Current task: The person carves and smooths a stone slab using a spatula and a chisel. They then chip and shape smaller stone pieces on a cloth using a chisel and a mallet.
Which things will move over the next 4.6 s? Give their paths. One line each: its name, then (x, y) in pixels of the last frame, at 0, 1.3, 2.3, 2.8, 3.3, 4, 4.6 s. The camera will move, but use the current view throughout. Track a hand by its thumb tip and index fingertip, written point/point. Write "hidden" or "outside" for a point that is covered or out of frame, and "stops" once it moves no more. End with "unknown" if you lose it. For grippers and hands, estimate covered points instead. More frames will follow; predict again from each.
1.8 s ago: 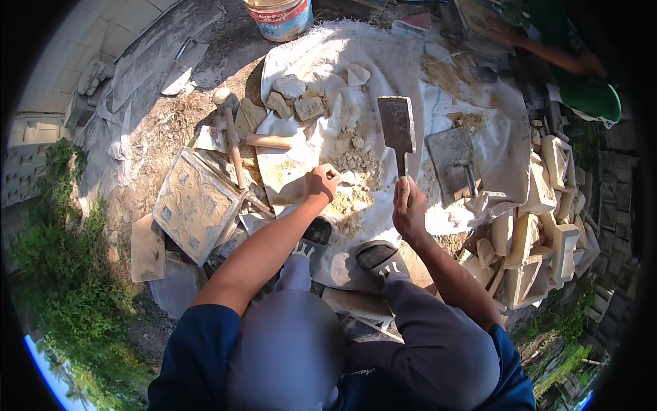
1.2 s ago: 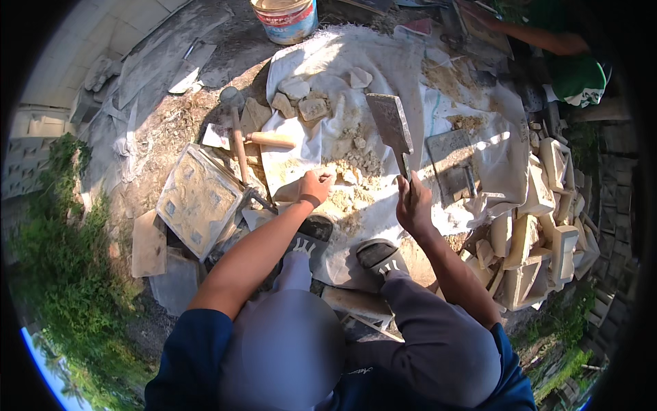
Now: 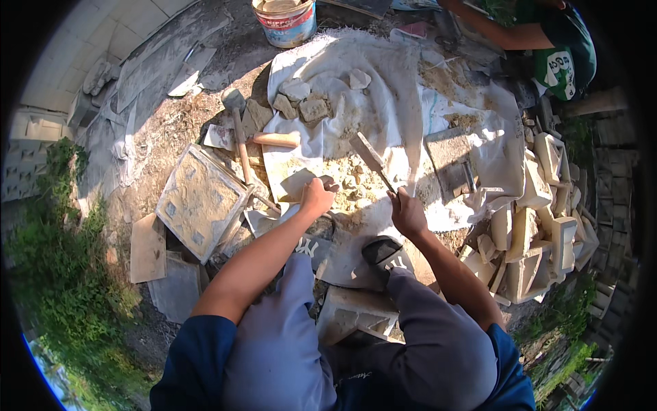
flat metal cleaver-like chisel: (372, 158) (375, 176) (362, 182) (372, 176) (364, 180) (379, 167) (377, 177)
small pale stone fragment: (330, 185) (331, 187) (333, 197) (331, 198) (330, 197) hidden hidden
left hand: (335, 187)/(334, 184) (337, 192)/(334, 188) (334, 205)/(331, 200) (332, 204)/(328, 199) (330, 204)/(329, 196) (349, 219)/(351, 185) (350, 219)/(353, 183)
right hand: (391, 195)/(397, 199) (389, 202)/(395, 205) (385, 207)/(393, 209) (392, 203)/(398, 209) (384, 209)/(391, 213) (395, 198)/(397, 201) (400, 198)/(403, 205)

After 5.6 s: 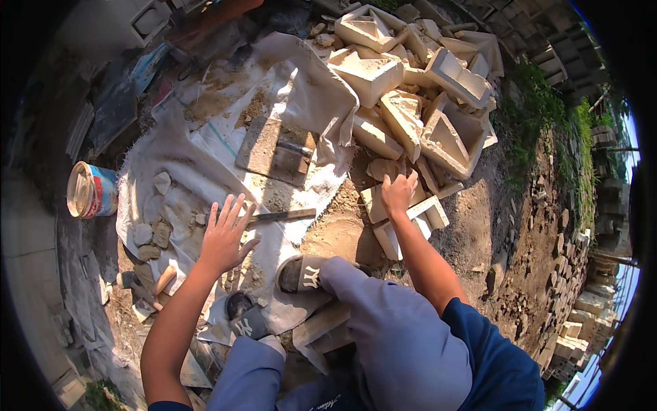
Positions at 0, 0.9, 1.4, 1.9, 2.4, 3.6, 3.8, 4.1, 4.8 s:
flat metal cleaver-like chisel: (262, 218) (262, 218) (262, 218) (253, 205) (231, 202) (232, 207) (245, 228) (216, 198) (220, 187)
flat beige stone piece: (385, 171) (328, 177) (229, 234) (219, 257) (214, 255) (223, 248) (221, 252) (223, 250) (225, 247)
left hand: (256, 242)/(253, 207) (259, 236)/(249, 210) (230, 245)/(226, 238) (219, 254)/(219, 255) (218, 248)/(219, 254) (218, 245)/(220, 256) (216, 251)/(220, 259) (222, 251)/(214, 252) (227, 253)/(213, 252)
right hand: (387, 173)/(398, 173) (329, 178)/(333, 162) (234, 230)/(228, 217) (280, 214)/(276, 201) (249, 228)/(267, 234) (248, 237)/(262, 240) (259, 238)/(274, 241) (236, 231)/(254, 239) (234, 231)/(248, 238)

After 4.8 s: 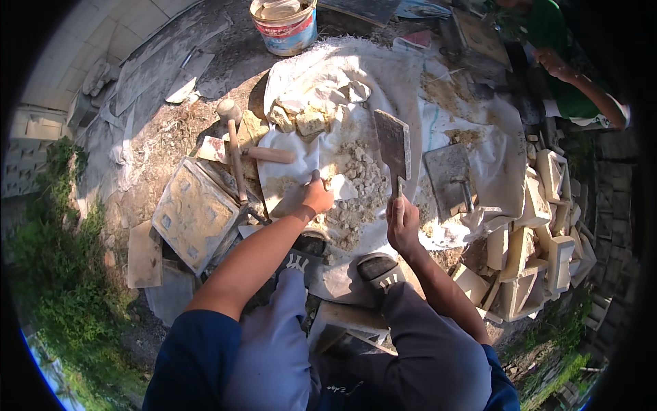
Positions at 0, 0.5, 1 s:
flat metal cleaver-like chisel: (393, 150) (369, 173) (372, 186)
left hand: (331, 191)/(319, 177) (337, 188)/(326, 177) (339, 193)/(326, 196)
right hand: (391, 199)/(388, 212) (391, 207)/(391, 223) (392, 215)/(396, 223)

